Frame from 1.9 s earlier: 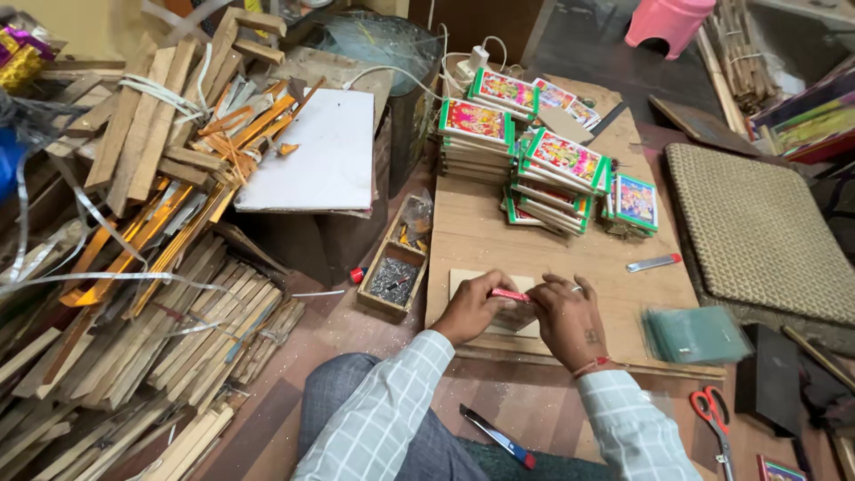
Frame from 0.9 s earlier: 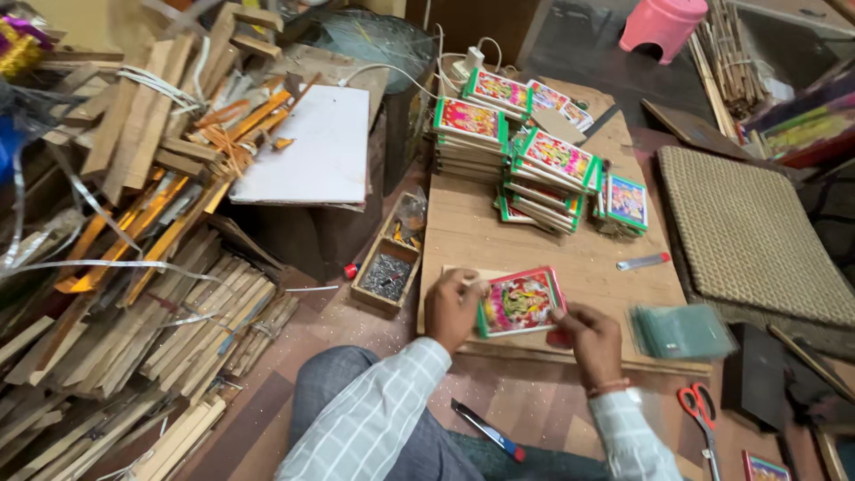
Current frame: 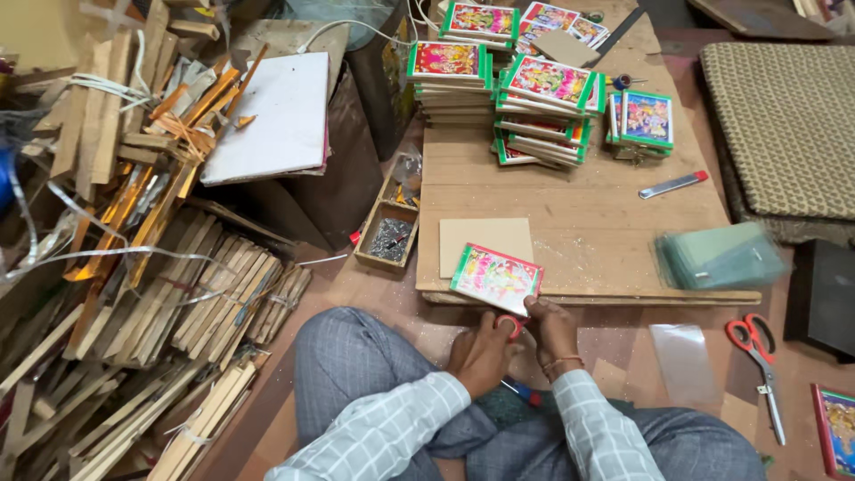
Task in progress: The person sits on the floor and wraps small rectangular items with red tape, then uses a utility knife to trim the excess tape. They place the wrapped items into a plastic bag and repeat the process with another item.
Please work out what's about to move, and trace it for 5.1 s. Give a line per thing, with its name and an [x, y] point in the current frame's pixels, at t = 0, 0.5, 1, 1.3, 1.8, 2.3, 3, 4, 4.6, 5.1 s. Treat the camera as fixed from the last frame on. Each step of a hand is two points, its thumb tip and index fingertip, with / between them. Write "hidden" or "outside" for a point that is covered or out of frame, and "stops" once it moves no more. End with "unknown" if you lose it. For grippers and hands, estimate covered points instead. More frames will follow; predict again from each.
small framed deity picture with red taped edges: [497, 279] [497, 278] [502, 278] [507, 282] [511, 286] [512, 288] [513, 287] [520, 289] [500, 252] [506, 255]
left hand: [515, 349]/[507, 333] [449, 301]/[436, 303] [464, 302]/[453, 289] [471, 310]/[463, 300] [471, 308]/[467, 306] [473, 311]/[467, 312] [473, 312]/[467, 311] [482, 310]/[480, 308] [467, 239]/[442, 210] [477, 237]/[476, 238]
right hand: [530, 295]/[527, 297] [530, 290]/[537, 301] [546, 318]/[550, 298] [547, 315]/[555, 305] [555, 316]/[559, 309] [555, 316]/[560, 310] [559, 316]/[562, 303] [491, 311]/[496, 308] [541, 272]/[538, 261] [545, 263]/[541, 251]

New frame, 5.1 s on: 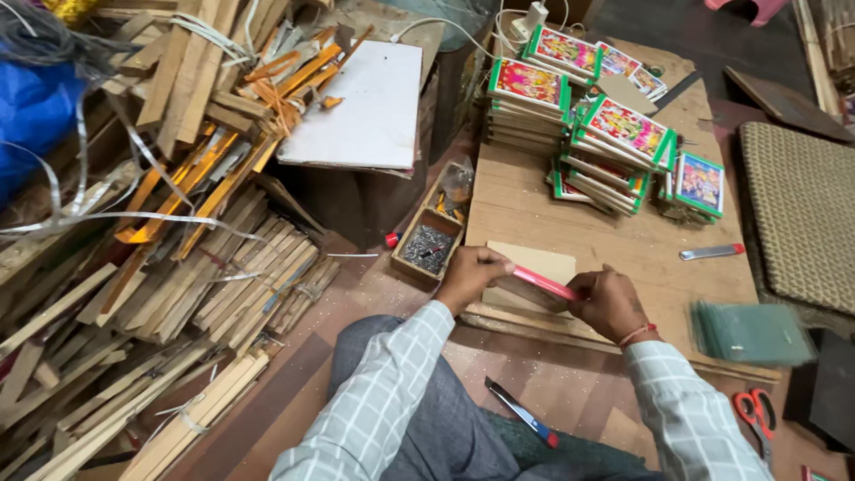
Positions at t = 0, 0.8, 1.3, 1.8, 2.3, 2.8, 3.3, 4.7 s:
small framed deity picture with red taped edges: [537, 287] [538, 297] [531, 291] [529, 292] [516, 282] [533, 295] [527, 289] [535, 301]
red tape roll: hidden [580, 322] [592, 316] [584, 314] [578, 311] [573, 309] [580, 311] [534, 356]
left hand: [515, 265]/[512, 265] [511, 264]/[507, 271] [514, 258]/[507, 269] [512, 273]/[518, 262] [496, 265]/[501, 258] [547, 294]/[564, 286] [560, 300]/[565, 297] [524, 402]/[533, 364]
right hand: [574, 303]/[571, 290] [570, 293]/[571, 297] [542, 311]/[542, 284] [537, 291]/[534, 279] [537, 288]/[534, 274] [591, 310]/[587, 302] [572, 297]/[584, 285] [552, 328]/[546, 326]

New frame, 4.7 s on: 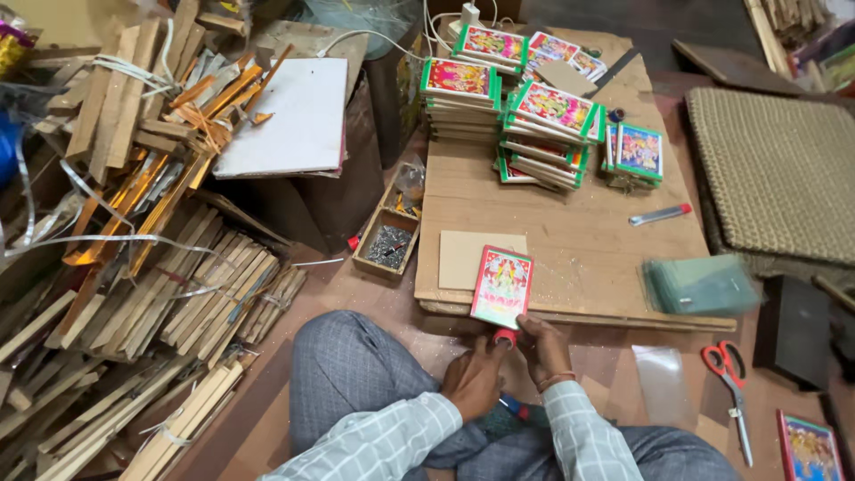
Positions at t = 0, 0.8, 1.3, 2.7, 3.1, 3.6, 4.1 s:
small framed deity picture with red taped edges: [502, 286] [503, 288] [507, 291] [502, 294] [508, 292] [519, 290] [519, 290]
black and blue utility knife with red end: [505, 400] [505, 400] [505, 400] [505, 400] [505, 400] [487, 389] [561, 367]
left hand: [499, 383]/[504, 346] [468, 322]/[451, 322] [475, 328]/[471, 323] [479, 330]/[475, 334] [485, 331]/[483, 334] [494, 328]/[489, 333] [494, 324]/[495, 323]
right hand: [520, 309]/[515, 309] [521, 313]/[523, 314] [528, 340]/[534, 327] [512, 327]/[533, 318] [535, 318]/[544, 311] [494, 393]/[498, 390] [556, 376]/[555, 368]

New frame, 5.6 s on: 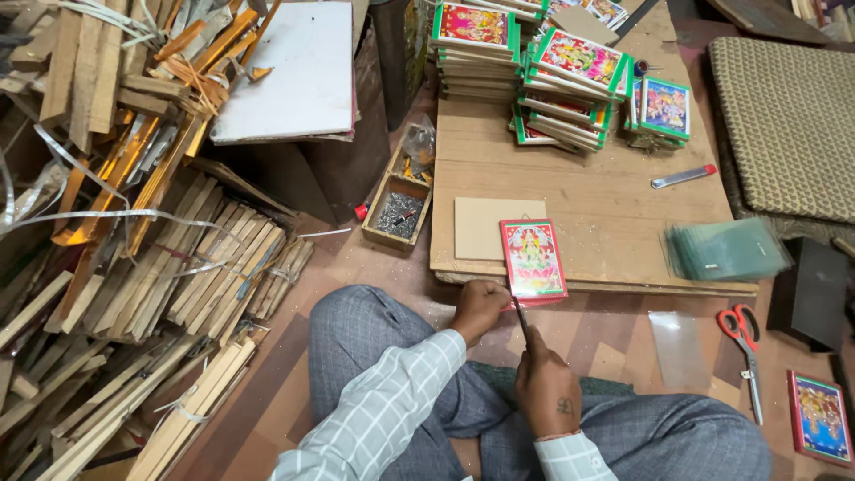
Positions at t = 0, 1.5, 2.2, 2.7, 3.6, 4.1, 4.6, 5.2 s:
small framed deity picture with red taped edges: [533, 259] [568, 262] [542, 231] [533, 238] [529, 237] [521, 227] [528, 228] [514, 222]
black and blue utility knife with red end: [525, 329] [532, 355] stops
left hand: [508, 296]/[511, 302] [522, 255]/[513, 218] [520, 236]/[519, 224] [521, 228]/[520, 225] [523, 213]/[514, 218] [523, 199]/[517, 204] [526, 203]/[526, 190] [514, 209]/[510, 200]
right hand: [528, 352]/[534, 326] [572, 295]/[574, 293] [581, 242]/[572, 233] [568, 236]/[563, 233] [558, 227]/[556, 226] [538, 233]/[537, 205] [542, 218]/[538, 209] [534, 216]/[544, 208]

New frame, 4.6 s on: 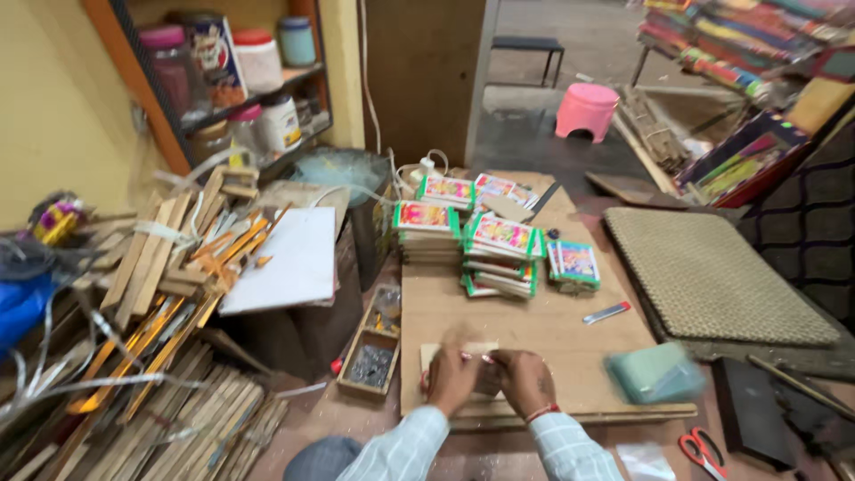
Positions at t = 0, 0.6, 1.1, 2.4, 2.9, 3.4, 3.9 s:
small framed deity picture with red taped edges: [486, 374] [476, 370] [525, 428] [545, 479] outside [531, 474] outside
left hand: [479, 352]/[478, 340] [471, 358]/[467, 350] [520, 376]/[515, 384] [544, 404]/[542, 425] [536, 447]/[535, 449] [492, 446]/[494, 444] outside
right hand: [496, 364]/[492, 356] [490, 363]/[497, 355] [565, 397]/[560, 391] [604, 435]/[576, 425] [600, 461]/[583, 452] outside/[614, 475] outside

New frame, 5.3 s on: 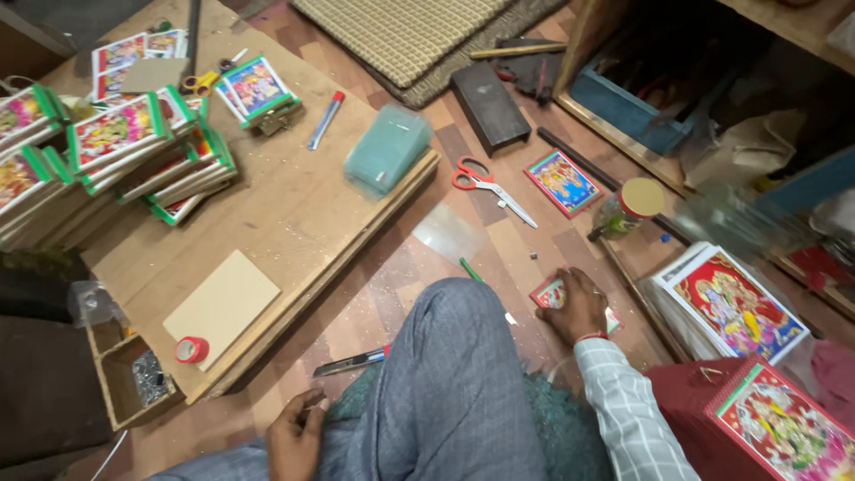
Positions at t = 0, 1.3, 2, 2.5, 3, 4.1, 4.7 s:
clear plastic sheet: [390, 144] [437, 112] [294, 311] [275, 345] [234, 371] [280, 356] [265, 372]
left hand: [322, 405]/[317, 391] [338, 373]/[337, 367] [230, 325]/[249, 281] [196, 355]/[226, 305] [110, 397]/[157, 327] [199, 376]/[236, 328] [172, 386]/[215, 333]
right hand: [542, 314]/[560, 274] [428, 133]/[429, 132] [319, 416]/[290, 351] [282, 410]/[253, 370] [283, 457]/[264, 417] [295, 436]/[269, 393] [271, 473]/[241, 417]

